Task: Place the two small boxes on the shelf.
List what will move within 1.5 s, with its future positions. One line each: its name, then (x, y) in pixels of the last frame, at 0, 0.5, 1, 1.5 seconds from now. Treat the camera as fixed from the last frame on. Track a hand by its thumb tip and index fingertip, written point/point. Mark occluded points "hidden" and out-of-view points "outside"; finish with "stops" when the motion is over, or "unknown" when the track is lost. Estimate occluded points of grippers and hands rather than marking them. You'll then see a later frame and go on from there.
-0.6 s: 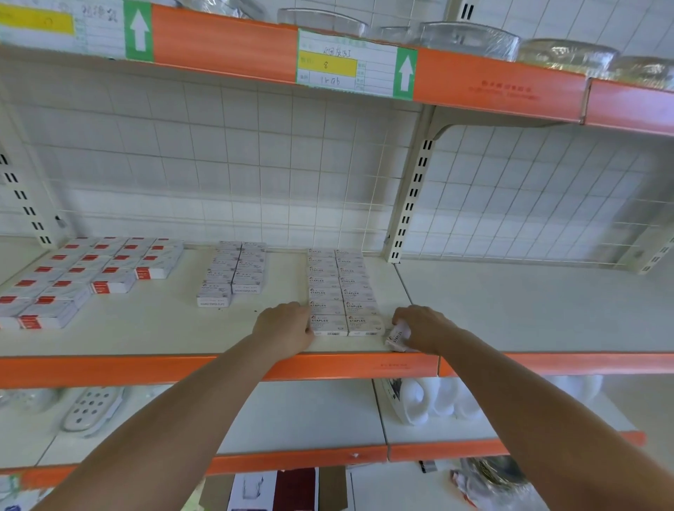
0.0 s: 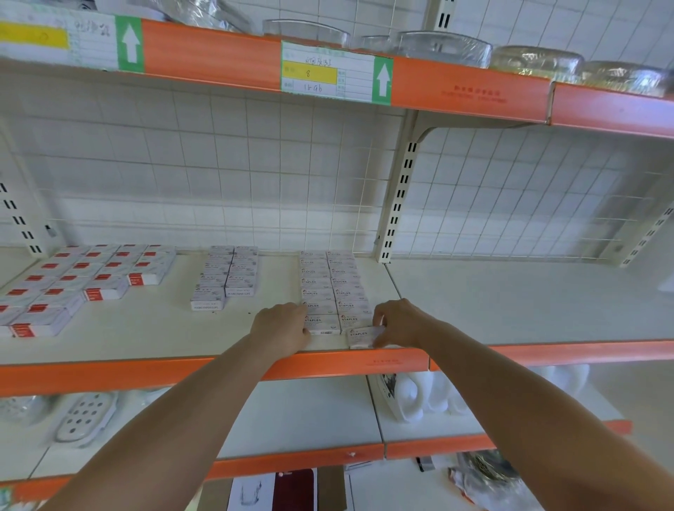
small white box: (364, 337) (354, 339) (329, 340) (322, 340)
left hand: (305, 322)/(301, 320) (299, 328)/(299, 328) (301, 332)/(290, 337) (296, 332)/(290, 338)
right hand: (374, 345)/(372, 325) (365, 342)/(369, 327) (343, 343)/(340, 328) (340, 345)/(337, 330)

